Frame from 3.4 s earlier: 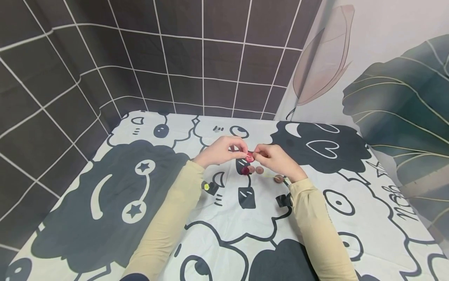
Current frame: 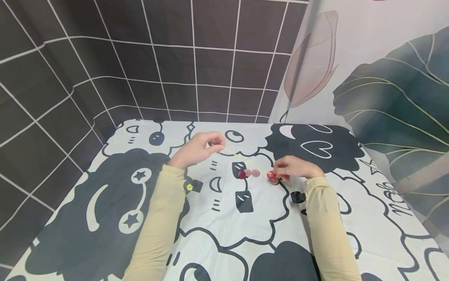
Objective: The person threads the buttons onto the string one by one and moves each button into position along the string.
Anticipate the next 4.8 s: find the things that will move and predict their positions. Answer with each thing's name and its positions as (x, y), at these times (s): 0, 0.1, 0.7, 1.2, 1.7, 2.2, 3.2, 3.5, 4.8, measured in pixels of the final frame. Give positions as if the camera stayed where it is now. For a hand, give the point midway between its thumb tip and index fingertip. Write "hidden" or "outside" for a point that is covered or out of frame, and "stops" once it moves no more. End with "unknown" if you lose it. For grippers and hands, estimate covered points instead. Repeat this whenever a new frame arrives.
thin yellow-green string: (248, 157) (248, 157) (249, 160) (249, 163) (248, 170) (249, 178) (250, 170) (251, 169) (266, 178)
left hand: (225, 148) (225, 148) (225, 149) (228, 150) (230, 152) (240, 159) (241, 160) (242, 162) (248, 179)
right hand: (282, 176) (282, 176) (281, 178) (283, 180) (284, 175) (263, 160) (247, 162) (249, 164) (258, 164)

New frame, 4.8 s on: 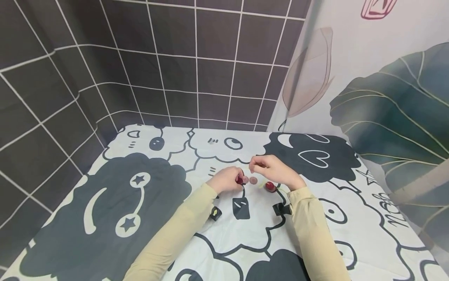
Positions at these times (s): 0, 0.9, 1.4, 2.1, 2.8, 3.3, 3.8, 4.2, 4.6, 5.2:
dark red button: (240, 180) (238, 177) (239, 175) (242, 171) (241, 164) (242, 165) (244, 165) stops
left hand: (245, 185) (243, 184) (243, 178) (246, 175) (250, 167) stops

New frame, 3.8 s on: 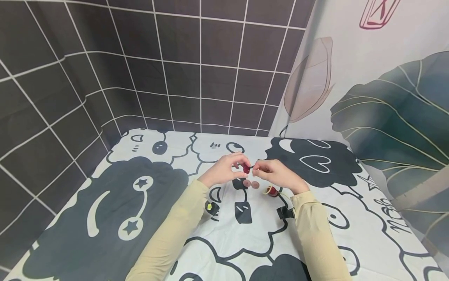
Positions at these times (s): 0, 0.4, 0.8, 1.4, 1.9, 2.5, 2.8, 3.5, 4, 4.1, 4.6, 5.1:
thin yellow-green string: (267, 190) (267, 190) (267, 190) (266, 189) (263, 189) (263, 188) (263, 188) (263, 188) (263, 187) (263, 188) (262, 187) (260, 181)
left hand: (252, 172) (253, 173) (253, 174) (253, 171) (251, 173) (253, 171) (252, 170) (252, 172) (252, 170) (252, 170) (248, 168) (245, 167)

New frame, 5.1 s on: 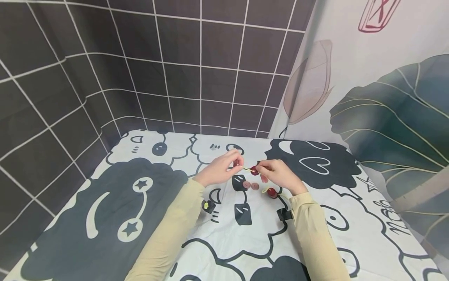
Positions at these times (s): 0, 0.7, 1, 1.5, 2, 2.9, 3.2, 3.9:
dark red button: (254, 171) (255, 174) (256, 174) (263, 178) (270, 184) (271, 190) stops
thin yellow-green string: (260, 183) (251, 171) (251, 170) (250, 169) (251, 168) (249, 173) (249, 181) (252, 181)
left hand: (245, 168) (238, 162) (237, 161) (233, 158) (229, 155) (231, 157) (235, 160) (251, 165)
right hand: (261, 173) (264, 176) (264, 177) (268, 181) (276, 186) (283, 185) (281, 177) (250, 165)

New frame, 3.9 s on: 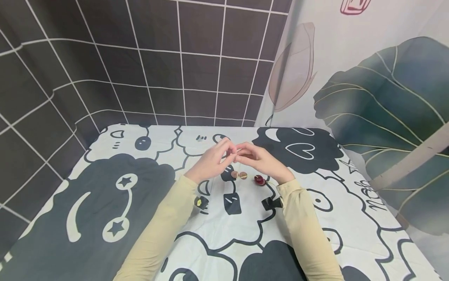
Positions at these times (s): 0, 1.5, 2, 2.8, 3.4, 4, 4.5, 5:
dusty pink button: (234, 174) (234, 175) (232, 176) (230, 180) (236, 173) (237, 169) (238, 164) (240, 162)
thin yellow-green string: (240, 172) (253, 178) (254, 179) (255, 179) (257, 181) (257, 181) (260, 178) (261, 172)
left hand: (238, 156) (242, 190) (239, 188) (234, 184) (239, 174) (241, 174) (246, 166) (245, 165)
right hand: (237, 156) (248, 163) (249, 163) (252, 164) (254, 163) (255, 163) (256, 162) (253, 159)

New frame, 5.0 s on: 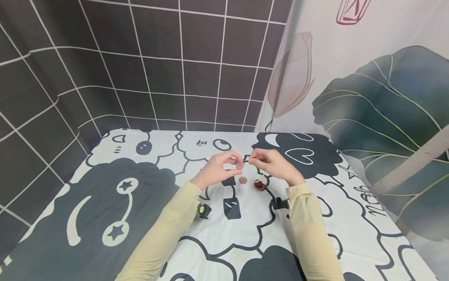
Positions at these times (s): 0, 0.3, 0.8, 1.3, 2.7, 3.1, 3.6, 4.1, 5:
dusty pink button: (239, 165) (239, 165) (239, 165) (239, 165) (243, 163) (248, 162) (251, 164) (252, 167) (256, 178)
thin yellow-green string: (260, 176) (262, 178) (262, 179) (262, 179) (245, 163) stops
left hand: (245, 168) (245, 168) (245, 167) (244, 168) (242, 165) (240, 163) (235, 158) (232, 155) (229, 151)
right hand: (253, 163) (250, 164) (248, 165) (247, 166) (246, 163) (251, 162) (255, 165) (256, 168) (260, 179)

